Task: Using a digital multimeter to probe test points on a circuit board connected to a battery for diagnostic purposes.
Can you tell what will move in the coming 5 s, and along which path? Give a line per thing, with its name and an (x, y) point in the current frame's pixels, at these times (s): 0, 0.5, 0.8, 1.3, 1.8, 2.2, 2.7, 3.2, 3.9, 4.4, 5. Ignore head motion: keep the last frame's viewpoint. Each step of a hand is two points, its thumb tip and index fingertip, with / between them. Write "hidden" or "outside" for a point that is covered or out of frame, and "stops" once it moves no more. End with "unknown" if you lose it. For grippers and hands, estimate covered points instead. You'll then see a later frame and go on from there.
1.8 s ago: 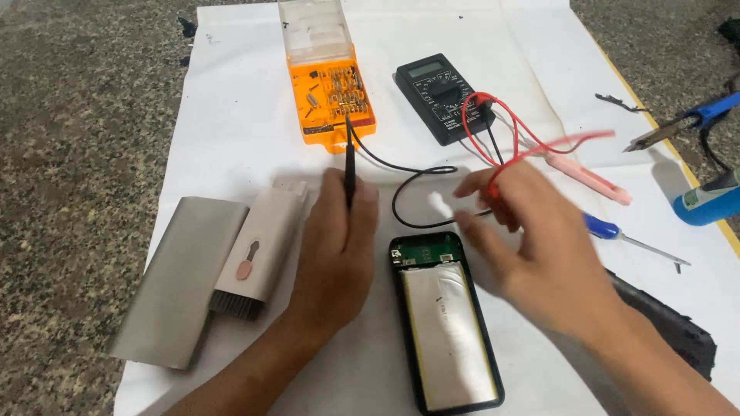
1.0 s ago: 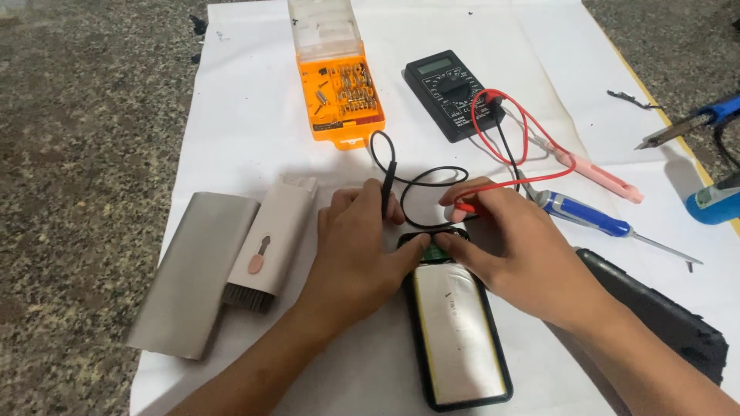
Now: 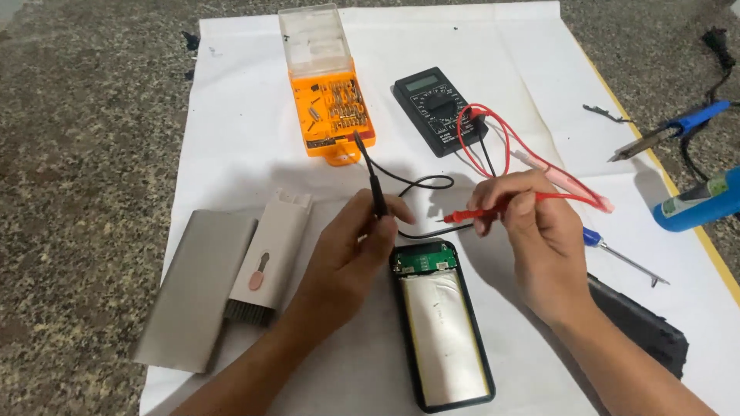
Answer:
black multimeter probe: (378, 199) (383, 189) (408, 201) (419, 207) (421, 207) stops
left hand: (392, 219)/(409, 225) (394, 182)/(402, 178) (430, 214)/(433, 211) (437, 224)/(435, 224) stops
right hand: (522, 199)/(486, 206) (475, 193)/(475, 193) (488, 200)/(489, 208) (479, 210)/(480, 219) (476, 211)/(480, 222) (466, 218)/(470, 225) (460, 229)/(464, 236) (453, 241)/(471, 242) (454, 232)/(470, 244) (447, 241)/(472, 247) (454, 236)/(458, 240)

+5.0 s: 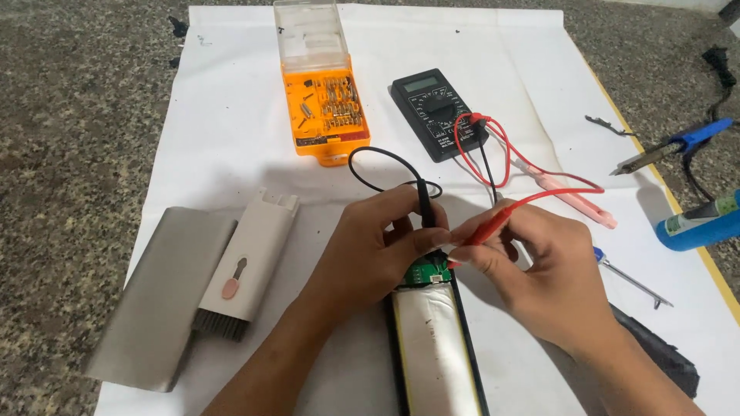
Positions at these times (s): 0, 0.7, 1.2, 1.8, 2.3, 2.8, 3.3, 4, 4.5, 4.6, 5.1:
right hand: (457, 245)/(461, 250) (445, 254)/(476, 259) (444, 254)/(473, 258) (444, 258)/(471, 260) (454, 251)/(461, 254) (452, 252)/(468, 257) (445, 257)/(477, 262) (461, 247)/(470, 253) (493, 232)/(459, 249) (488, 231)/(459, 241) (467, 245)/(489, 240)

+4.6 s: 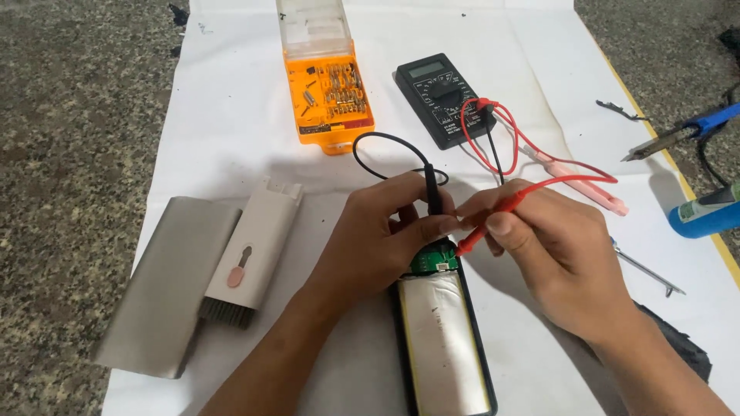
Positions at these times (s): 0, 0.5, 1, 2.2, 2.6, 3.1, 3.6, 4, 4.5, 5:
right hand: (495, 216)/(465, 227) (473, 231)/(496, 226) (475, 225)/(491, 227) (477, 224)/(484, 228) (484, 215)/(481, 222) (476, 224)/(486, 230) (473, 227)/(484, 232) (472, 226)/(484, 233) (465, 232)/(479, 234) (461, 238)/(481, 238)

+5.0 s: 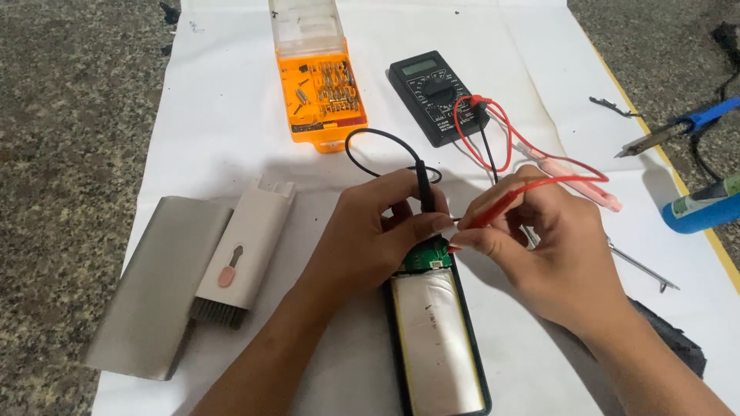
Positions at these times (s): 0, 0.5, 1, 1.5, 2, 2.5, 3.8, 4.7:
red multimeter probe: (484, 217) (484, 216) (483, 218) (483, 214) (480, 214) (479, 214) (482, 223) (496, 198)
right hand: (455, 234)/(475, 234) (455, 232)/(476, 233) (453, 233)/(478, 235) (456, 231)/(476, 234) (459, 231)/(476, 234) (458, 232)/(472, 235) (453, 240)/(474, 236) (487, 203)/(491, 200)

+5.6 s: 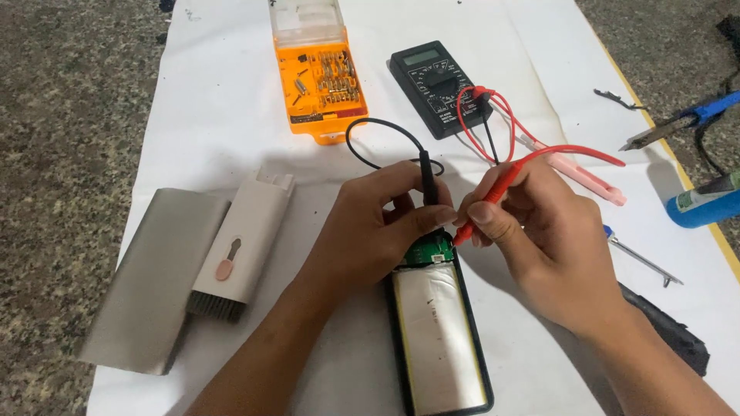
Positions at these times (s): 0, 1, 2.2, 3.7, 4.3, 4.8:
right hand: (480, 201)/(484, 212) (475, 217)/(478, 210) (459, 226)/(485, 227) (453, 233)/(483, 230) (462, 231)/(471, 230) (454, 232)/(466, 226)

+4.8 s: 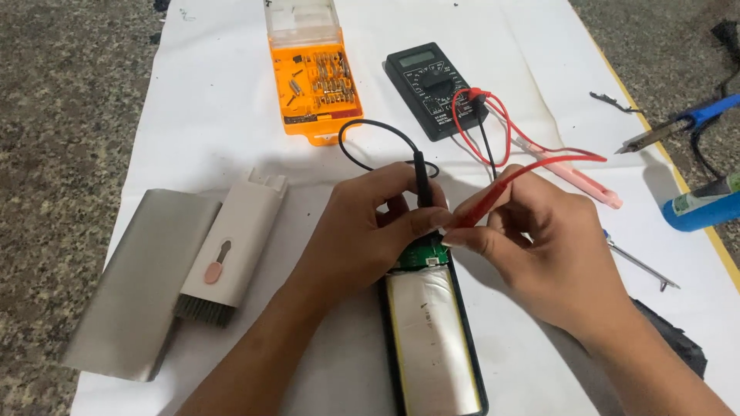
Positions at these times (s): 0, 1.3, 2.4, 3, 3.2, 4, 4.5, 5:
right hand: (449, 234)/(461, 227) (450, 238)/(475, 235) (443, 241)/(471, 237) (451, 236)/(481, 240) (453, 234)/(478, 239) (474, 231)/(478, 233) (449, 236)/(467, 239) (453, 237)/(462, 236)

